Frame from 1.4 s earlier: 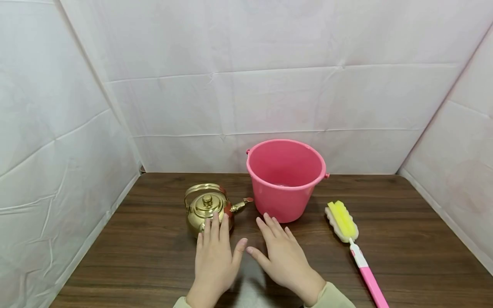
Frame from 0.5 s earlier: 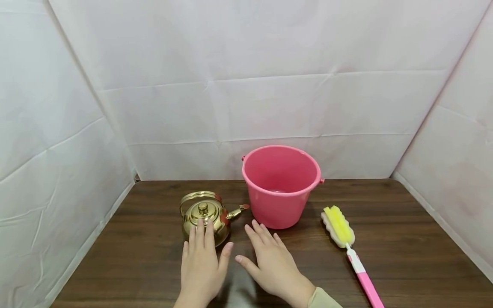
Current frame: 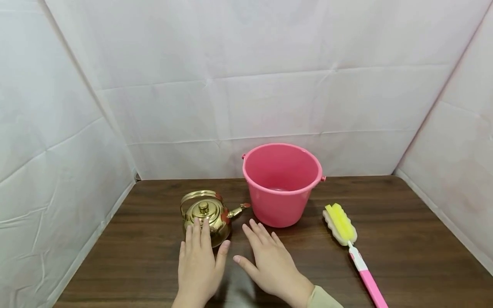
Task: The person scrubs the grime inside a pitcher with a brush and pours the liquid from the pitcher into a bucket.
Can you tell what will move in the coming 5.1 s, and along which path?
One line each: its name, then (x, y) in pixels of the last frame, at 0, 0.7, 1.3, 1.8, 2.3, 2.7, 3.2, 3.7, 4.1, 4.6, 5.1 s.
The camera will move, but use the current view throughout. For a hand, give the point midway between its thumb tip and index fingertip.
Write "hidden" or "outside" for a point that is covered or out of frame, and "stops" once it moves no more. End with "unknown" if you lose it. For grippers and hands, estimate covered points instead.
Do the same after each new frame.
left hand: (221, 226) (211, 223) (202, 219) (198, 216) (192, 212) (189, 207) stops

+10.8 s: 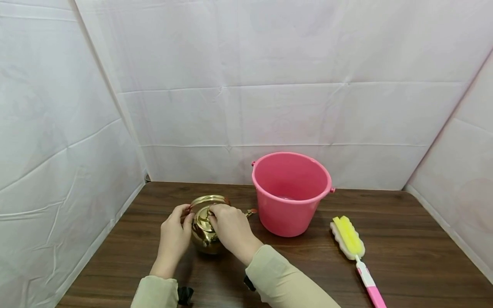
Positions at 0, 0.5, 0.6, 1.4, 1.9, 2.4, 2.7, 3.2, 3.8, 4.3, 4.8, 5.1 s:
gold teapot lid with knob: (210, 218) (210, 221) (211, 221) (212, 226) (214, 229) (217, 230) (218, 231) (222, 232) (227, 232) (230, 231) (233, 231) (236, 232)
right hand: (213, 211) (213, 214) (214, 213) (215, 218) (218, 220) (221, 222) (223, 223) (226, 224) (231, 222) (234, 222) (237, 223) (239, 223)

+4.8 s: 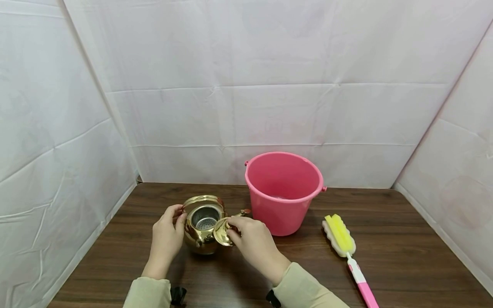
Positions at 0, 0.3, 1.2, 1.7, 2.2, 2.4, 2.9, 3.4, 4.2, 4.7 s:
gold teapot lid with knob: (226, 231) (229, 231) (235, 230) (240, 232) (244, 233) (244, 233) (248, 234) (252, 235) (259, 236) (264, 238)
right hand: (230, 223) (232, 223) (238, 223) (243, 224) (247, 225) (248, 225) (251, 226) (255, 227) (261, 228) (266, 230)

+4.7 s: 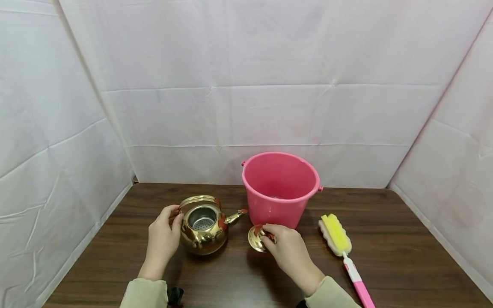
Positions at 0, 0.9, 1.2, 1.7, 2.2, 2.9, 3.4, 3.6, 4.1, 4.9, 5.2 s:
gold teapot lid with knob: (261, 238) (273, 243) (277, 244) (283, 248) (289, 250) (296, 255) stops
right hand: (263, 230) (274, 234) (278, 236) (284, 238) (290, 239) (296, 245) (298, 248) (299, 249) (297, 246) (284, 239) (279, 239)

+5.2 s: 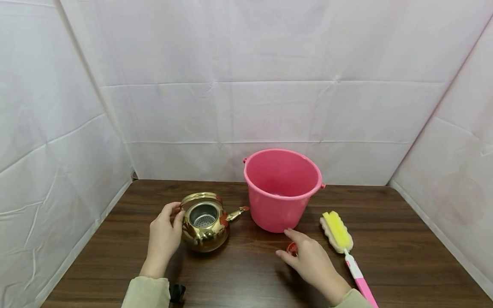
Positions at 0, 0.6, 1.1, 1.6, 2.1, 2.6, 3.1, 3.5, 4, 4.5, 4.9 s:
right hand: (281, 237) (274, 238) (266, 238) (259, 238) (252, 238) (244, 236) unknown

